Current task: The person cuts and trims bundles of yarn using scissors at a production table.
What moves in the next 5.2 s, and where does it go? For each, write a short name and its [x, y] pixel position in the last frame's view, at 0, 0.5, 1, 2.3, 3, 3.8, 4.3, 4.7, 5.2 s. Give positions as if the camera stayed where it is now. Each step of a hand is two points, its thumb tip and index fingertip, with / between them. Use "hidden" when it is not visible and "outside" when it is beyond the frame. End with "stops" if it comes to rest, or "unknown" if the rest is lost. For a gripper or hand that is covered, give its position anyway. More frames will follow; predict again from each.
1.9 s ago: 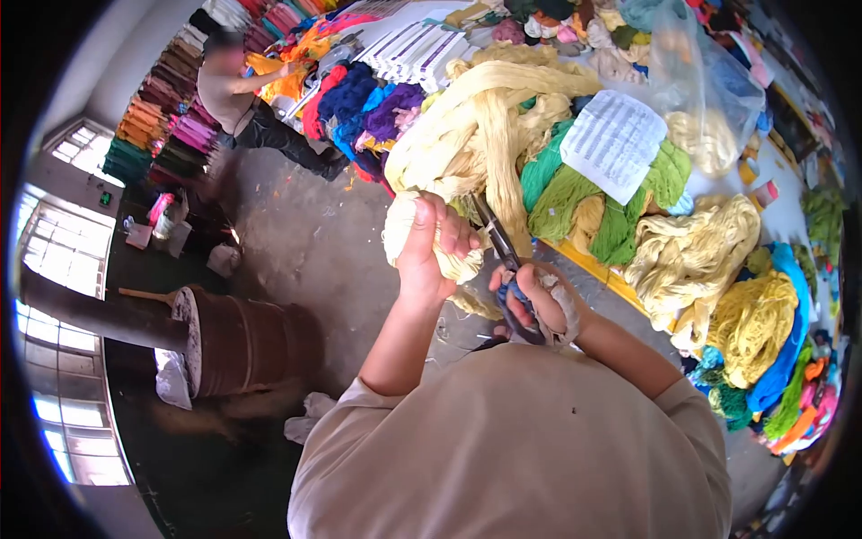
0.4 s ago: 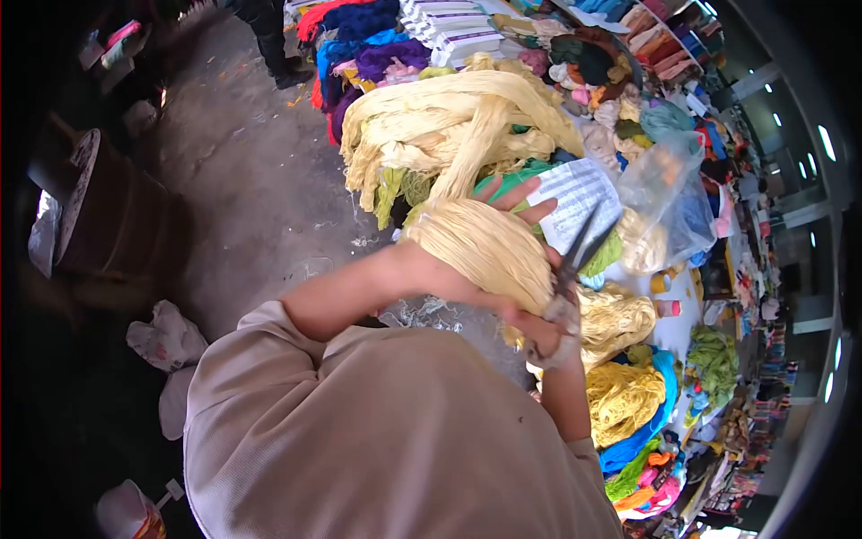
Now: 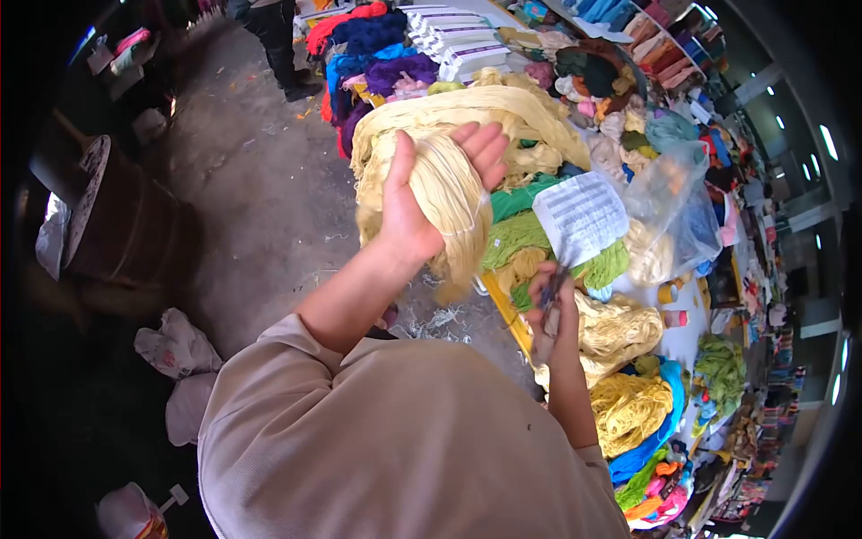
large metal scissors: [550, 296] [487, 309] [490, 303] [594, 322] [498, 257] [477, 217] [512, 301] [530, 278] [659, 132]
pale yellow yarn hank: [447, 199] [455, 198] [466, 210] [504, 250] [433, 186] [449, 180] [407, 180] [489, 230] [516, 152]
left hand: [393, 128]/[476, 122] [407, 133]/[475, 134] [427, 145]/[491, 153] [564, 306]/[588, 251] [396, 108]/[457, 113] [436, 97]/[481, 113] [364, 99]/[414, 93] [560, 270]/[576, 196] [365, 99]/[394, 94]
right hand: [554, 284]/[539, 270] [487, 321]/[468, 306] [496, 306]/[470, 304] [543, 330]/[591, 285] [502, 250]/[474, 248] [467, 220]/[458, 206] [503, 318]/[508, 294] [477, 293]/[518, 239] [644, 146]/[644, 110]

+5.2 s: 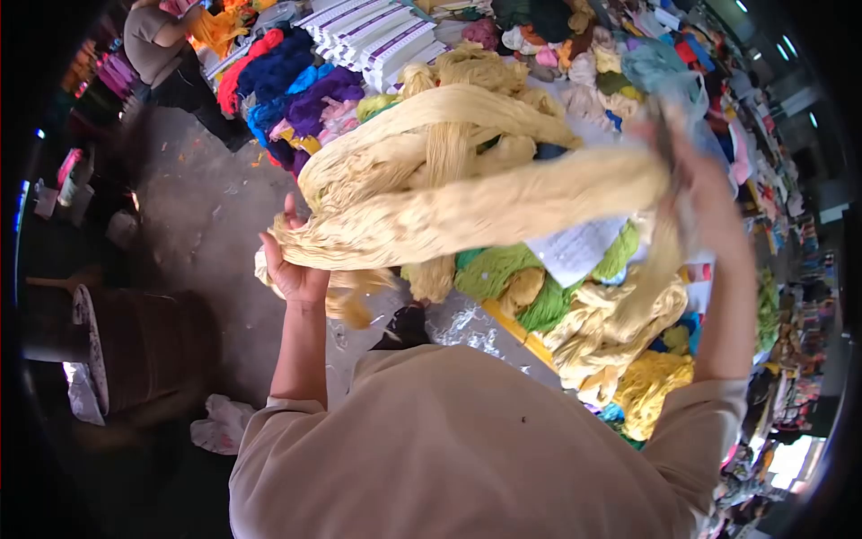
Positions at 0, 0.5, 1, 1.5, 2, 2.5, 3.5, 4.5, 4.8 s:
large metal scissors: [669, 162] [579, 38] [650, 371] [656, 374] [768, 439] [596, 474] [335, 460] [462, 469] [401, 448]
pale yellow yarn hank: [465, 213] [454, 70] [495, 121] [265, 444] stops
pale yellow yarn hank: hidden hidden [641, 321] [668, 329] [733, 381] [514, 405] [327, 400] [334, 399] [327, 396]
left hand: [258, 234]/[290, 197] [415, 181]/[428, 179] [417, 183]/[425, 187] [477, 328]/[470, 329] [678, 402]/[678, 404] [426, 365]/[547, 323] [265, 394]/[318, 373] [256, 425]/[255, 323] [235, 377]/[279, 354]
right hand: [647, 190]/[641, 122] [573, 50]/[567, 15] [654, 363]/[657, 357] [653, 362]/[667, 360] [745, 433]/[760, 410] [564, 490]/[589, 454] [352, 452]/[313, 449] [417, 484]/[442, 426] [406, 451]/[385, 447]

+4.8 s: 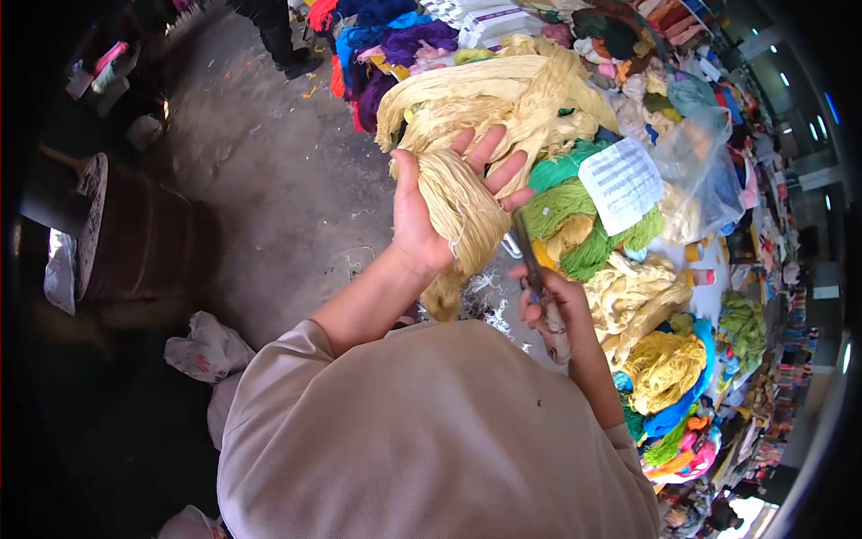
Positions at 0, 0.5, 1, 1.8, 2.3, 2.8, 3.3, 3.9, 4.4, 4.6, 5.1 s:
large metal scissors: [533, 275] [517, 289] [534, 274] [504, 272] [572, 325] [600, 288] [551, 284] [512, 291] [511, 295] [524, 289] [582, 312]
pale yellow yarn hank: [462, 216] [442, 203] [465, 238] [472, 210] [423, 199] [493, 236] [461, 223] [432, 210] [473, 225] [468, 224] [455, 197]
left hand: [393, 149]/[478, 127] [378, 153]/[462, 124] [407, 163]/[480, 156] [438, 165]/[475, 164] [423, 154]/[445, 127] [521, 298]/[545, 212] [370, 150]/[457, 121] [368, 152]/[451, 125] [436, 162]/[489, 160] [426, 160]/[470, 153] [522, 229]/[523, 160]
right hand: [540, 276]/[513, 277] [521, 298]/[499, 292] [524, 285]/[511, 265] [509, 281]/[504, 248] [563, 336]/[567, 318] [556, 310]/[581, 247] [524, 292]/[540, 256] [514, 305]/[494, 293] [501, 297]/[498, 256] [513, 298]/[510, 265] [570, 311]/[578, 287]

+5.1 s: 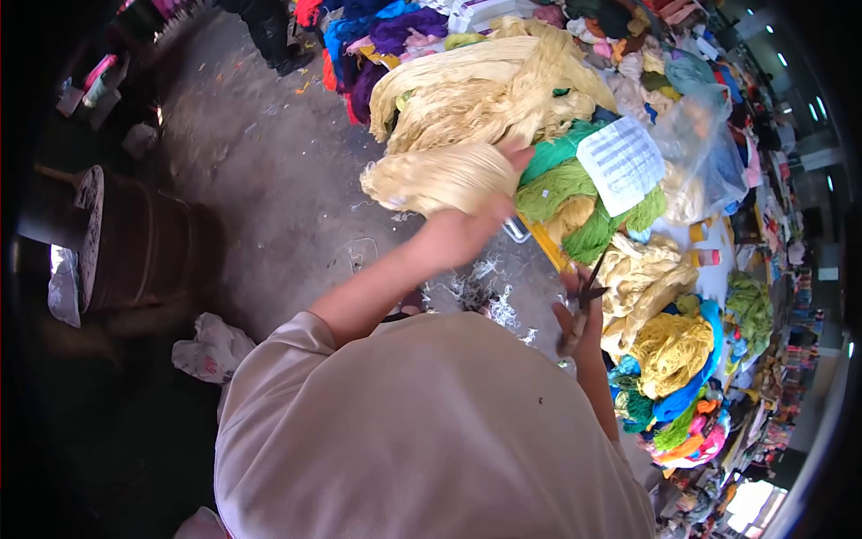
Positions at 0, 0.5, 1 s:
large metal scissors: [585, 296] [608, 263] [502, 267]
pale yellow yarn hank: [444, 182] [441, 216] [419, 200]
left hand: [512, 210]/[513, 139] [427, 249]/[431, 131] [348, 137]/[453, 113]
right hand: [571, 295]/[580, 270] [594, 262]/[583, 225] [512, 267]/[480, 266]

